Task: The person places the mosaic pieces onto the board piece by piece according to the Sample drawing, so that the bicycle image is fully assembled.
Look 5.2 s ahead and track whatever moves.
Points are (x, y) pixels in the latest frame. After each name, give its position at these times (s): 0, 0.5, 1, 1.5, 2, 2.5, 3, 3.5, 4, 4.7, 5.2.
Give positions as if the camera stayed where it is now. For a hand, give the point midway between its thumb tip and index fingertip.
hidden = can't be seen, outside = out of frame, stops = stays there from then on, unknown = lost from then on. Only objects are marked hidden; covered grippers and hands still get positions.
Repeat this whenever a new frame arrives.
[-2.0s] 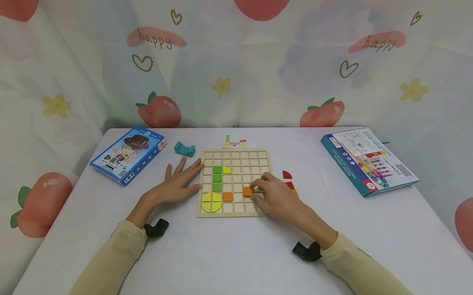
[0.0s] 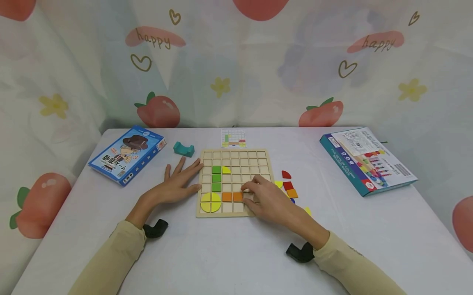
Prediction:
orange square tile: (292, 194) (292, 194) (292, 194) (292, 194) (292, 194) (293, 194) (294, 193) (281, 193) (262, 195) (249, 196) (248, 196)
right hand: (251, 197) (270, 191) (294, 191) (302, 194) (302, 196) (303, 197) (304, 196) (291, 195) (273, 198) (261, 199) (259, 199)

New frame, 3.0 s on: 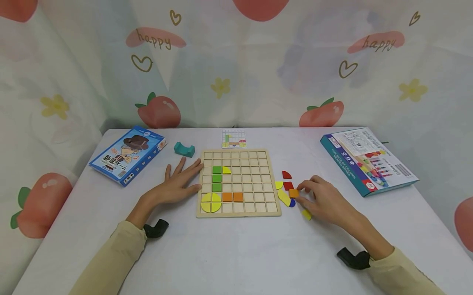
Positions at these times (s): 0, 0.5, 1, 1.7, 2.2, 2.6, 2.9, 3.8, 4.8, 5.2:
orange square tile: (294, 193) (281, 193) (262, 195) (250, 196) stops
right hand: (304, 196) (291, 195) (274, 198) (261, 199) (259, 199) (260, 200) (260, 200) (272, 198) (297, 207) (299, 209)

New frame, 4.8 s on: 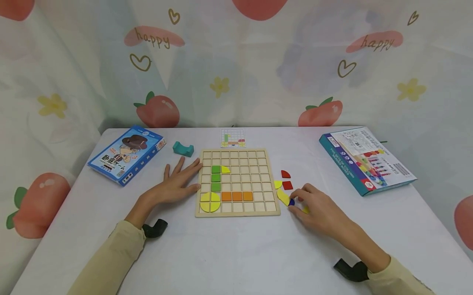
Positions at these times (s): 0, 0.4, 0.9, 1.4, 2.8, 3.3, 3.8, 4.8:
blue semicircle tile: (292, 202) (293, 204) (291, 208) (290, 209) (275, 208) (260, 206) (251, 204) (239, 205)
right hand: (296, 206) (298, 208) (298, 212) (298, 212) (282, 211) (267, 210) (258, 208) (246, 208)

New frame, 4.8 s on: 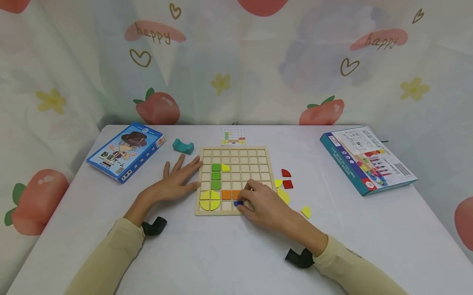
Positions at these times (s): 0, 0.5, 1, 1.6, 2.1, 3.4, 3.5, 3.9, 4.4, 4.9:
right hand: (246, 206) (244, 206) (245, 206) (246, 205) (261, 198) (295, 198) stops

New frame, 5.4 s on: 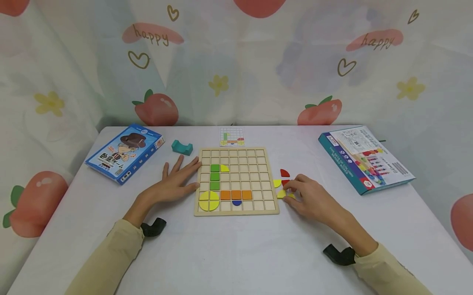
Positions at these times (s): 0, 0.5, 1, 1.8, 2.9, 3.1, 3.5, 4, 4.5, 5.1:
yellow quarter-circle tile: (282, 194) (272, 193) (260, 194) stops
right hand: (291, 196) (282, 196) (270, 197) (269, 197) (293, 199) (297, 200) stops

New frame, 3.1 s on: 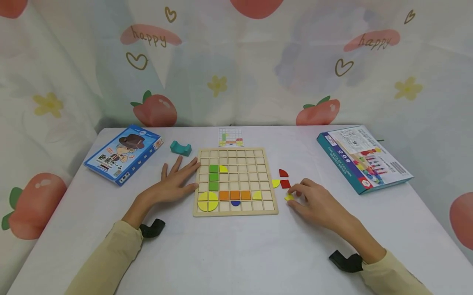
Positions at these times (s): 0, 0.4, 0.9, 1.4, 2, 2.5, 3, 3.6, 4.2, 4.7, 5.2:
yellow quarter-circle tile: (289, 197) (289, 197) (289, 198) (290, 198) (291, 197) (283, 195) (271, 193) (267, 194) stops
right hand: (295, 200) (297, 200) (296, 200) (295, 200) (296, 200) (288, 198) (276, 196) (271, 197) (271, 197) (281, 189) (283, 185)

